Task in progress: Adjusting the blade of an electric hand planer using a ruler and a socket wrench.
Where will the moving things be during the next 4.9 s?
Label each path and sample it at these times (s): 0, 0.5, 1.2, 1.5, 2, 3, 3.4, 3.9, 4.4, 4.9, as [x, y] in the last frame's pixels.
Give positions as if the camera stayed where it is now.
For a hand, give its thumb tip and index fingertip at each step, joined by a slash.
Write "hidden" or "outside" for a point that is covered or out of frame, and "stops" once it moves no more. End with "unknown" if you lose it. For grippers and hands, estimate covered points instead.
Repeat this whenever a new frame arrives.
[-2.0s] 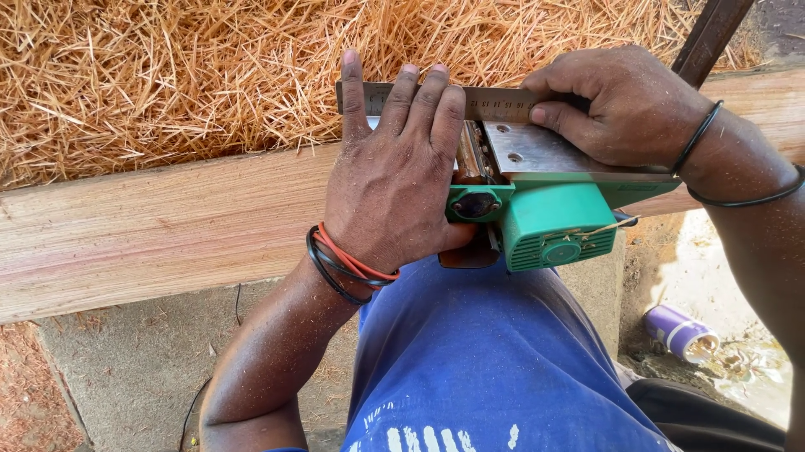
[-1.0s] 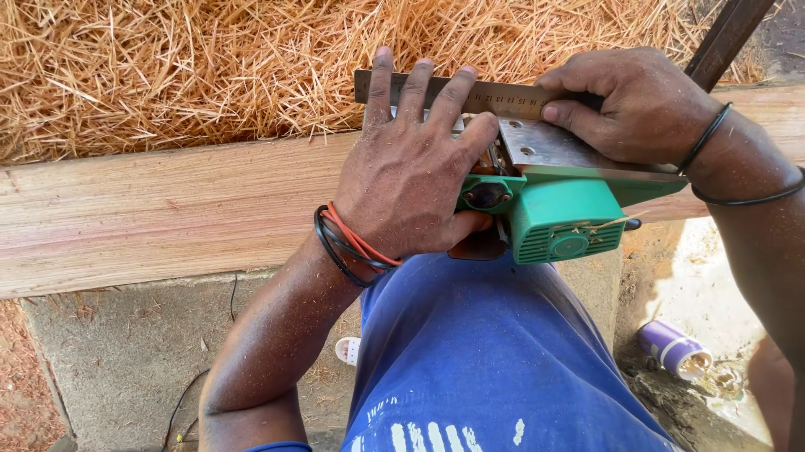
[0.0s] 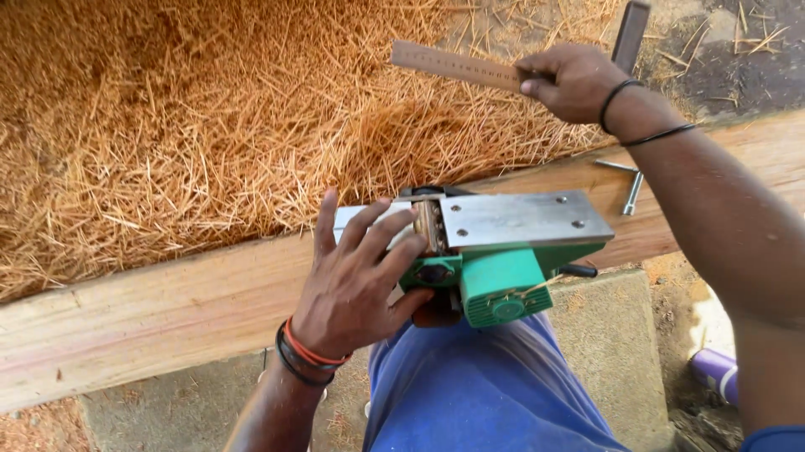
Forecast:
steel try square with black handle: [518, 79] [531, 98] stops
metal T-handle socket wrench: [635, 186] [632, 175] [597, 141] [432, 168] [421, 166] [418, 164] [419, 169] [413, 169] [456, 215] [455, 216]
left hand: [423, 297]/[422, 244] [428, 281]/[448, 227] [424, 279]/[432, 258] [426, 277]/[431, 257] [424, 285]/[431, 260] [424, 289]/[432, 257] [424, 291]/[433, 257] [426, 287]/[434, 250] [418, 280]/[425, 250] [419, 278]/[423, 252]
right hand: [522, 89]/[517, 73] [632, 193]/[650, 173] [677, 163]/[654, 136] [502, 197]/[455, 197] [493, 195]/[453, 193] [458, 202]/[449, 192] [447, 199]/[461, 195] [453, 200]/[451, 197] [513, 246]/[459, 233] [514, 250]/[450, 235]

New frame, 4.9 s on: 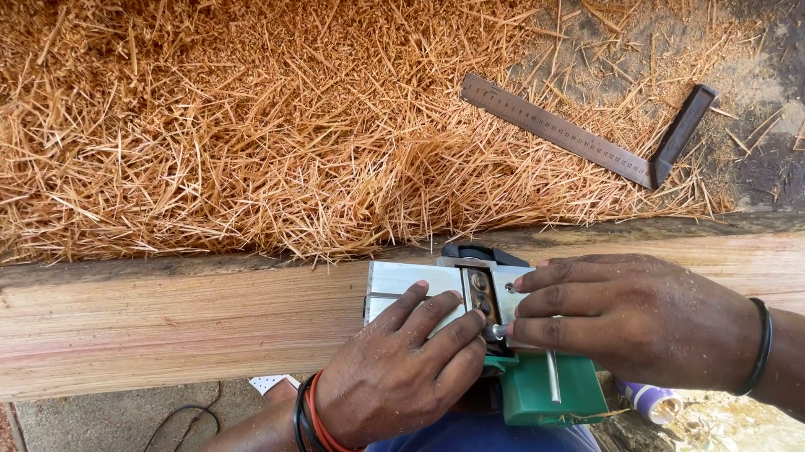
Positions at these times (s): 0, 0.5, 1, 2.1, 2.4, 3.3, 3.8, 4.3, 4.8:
metal T-handle socket wrench: [538, 334] [527, 328] [528, 328] [511, 328] [510, 329] [509, 270] stops
right hand: [575, 358]/[510, 332] [554, 348]/[518, 313] [541, 339]/[528, 311] [511, 318]/[522, 318] [512, 317]/[521, 318] [541, 273]/[507, 265] [554, 272]/[514, 268] [550, 278]/[502, 256] [537, 275]/[508, 251]

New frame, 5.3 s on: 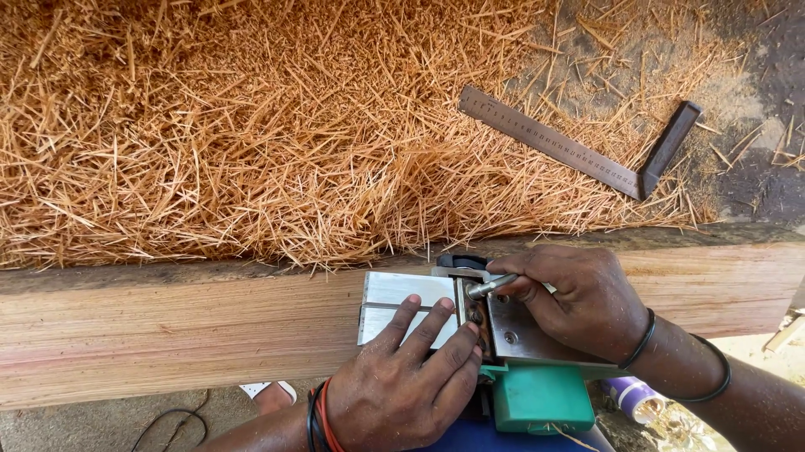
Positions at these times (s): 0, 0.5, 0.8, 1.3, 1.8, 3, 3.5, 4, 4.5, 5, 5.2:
metal T-handle socket wrench: [499, 282] [501, 290] [502, 278] [513, 310] [508, 306] [507, 309] [524, 312] [513, 308] [516, 309] [505, 307] [506, 304]
right hand: [524, 287]/[494, 263] [514, 295]/[495, 264] [527, 285]/[505, 269] [550, 315]/[508, 310] [524, 311]/[487, 247] [511, 314]/[491, 252] [543, 317]/[497, 277] [519, 327]/[530, 307] [507, 303]/[529, 307] [509, 301]/[520, 312] [508, 300]/[520, 307]

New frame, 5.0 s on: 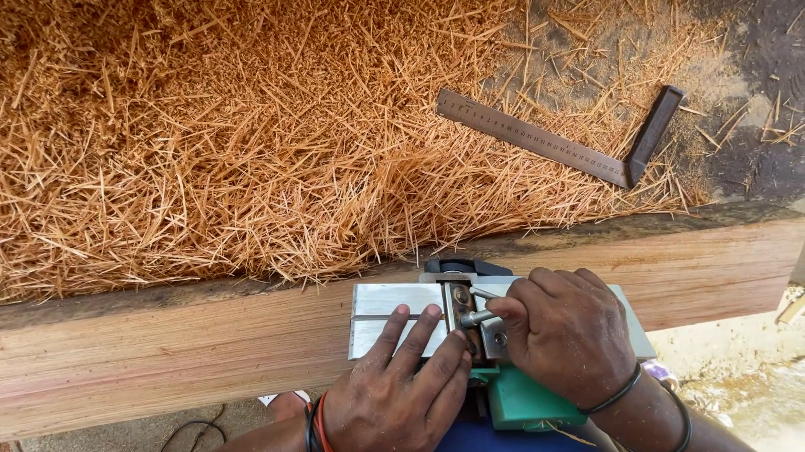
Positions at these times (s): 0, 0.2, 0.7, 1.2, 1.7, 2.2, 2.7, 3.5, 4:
steel try square with black handle: [565, 151] [565, 151] [565, 151] [565, 151] [561, 142] [585, 122] [543, 253] [522, 254] [523, 256]
metal T-handle socket wrench: [485, 313] [486, 309] [506, 347] [704, 303] [690, 322] [690, 322] hidden hidden hidden
left hand: [450, 388]/[456, 355] [449, 389]/[456, 353] [451, 383]/[457, 346] [453, 396]/[474, 362] [456, 388]/[451, 361] [445, 387]/[449, 359] [448, 391]/[455, 357] stops
right hand: [500, 302]/[513, 312] [499, 301]/[512, 307] [488, 313]/[495, 297] [666, 225]/[669, 233] [550, 160]/[571, 132] [583, 147]/[594, 143] [562, 266]/[547, 226] [548, 266]/[541, 233] [547, 266]/[538, 231]

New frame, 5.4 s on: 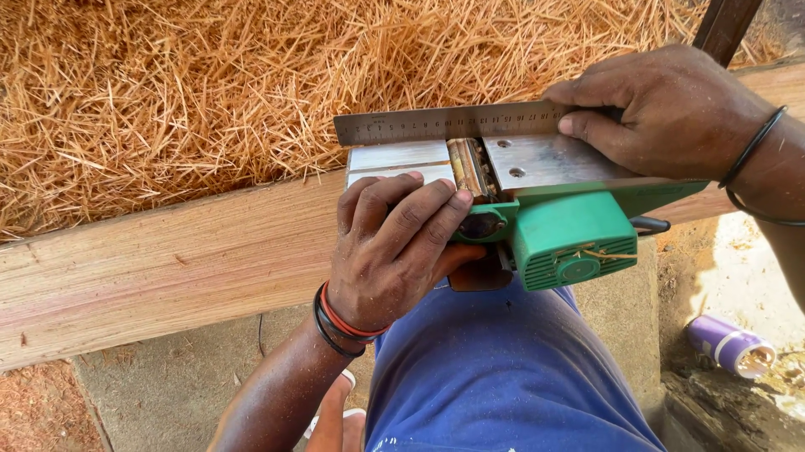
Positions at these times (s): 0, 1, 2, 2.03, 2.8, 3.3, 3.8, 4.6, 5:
steel try square with black handle: [535, 118] [530, 114] [530, 113] [530, 113] [531, 116] [533, 115] [534, 116] [555, 141] [554, 154]
right hand: [570, 128]/[557, 99] [573, 122]/[562, 96] [573, 120]/[562, 98] [573, 120]/[561, 97] [571, 126]/[559, 100] [570, 124]/[562, 96] [573, 129]/[562, 99] [599, 147]/[590, 113] [597, 166]/[577, 128]

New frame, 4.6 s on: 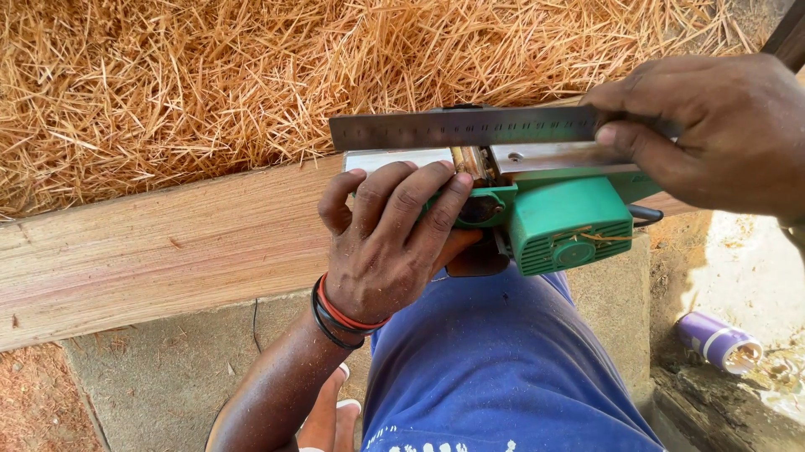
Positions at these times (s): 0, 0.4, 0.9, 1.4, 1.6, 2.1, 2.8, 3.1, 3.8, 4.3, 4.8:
steel try square with black handle: [562, 124] [560, 138] [560, 139] [553, 139] [551, 139] [551, 139] [554, 138] [552, 139] [552, 141] [550, 144] outside
left hand: [470, 232]/[461, 176] [470, 233]/[462, 175] [468, 236]/[463, 177] [469, 233]/[462, 175] [469, 234]/[463, 174] [468, 230]/[459, 175] [468, 232]/[463, 173] [468, 234]/[462, 175] [470, 235]/[461, 177] [469, 237]/[461, 181] [469, 256]/[454, 179]
right hand: [607, 130]/[598, 95] [604, 149]/[585, 111] [603, 153]/[585, 114] [593, 153]/[577, 114] [591, 152]/[577, 114] [590, 153]/[575, 113] [595, 152]/[579, 115] [594, 151]/[579, 113] [593, 154]/[579, 117] [594, 152]/[579, 117] outside

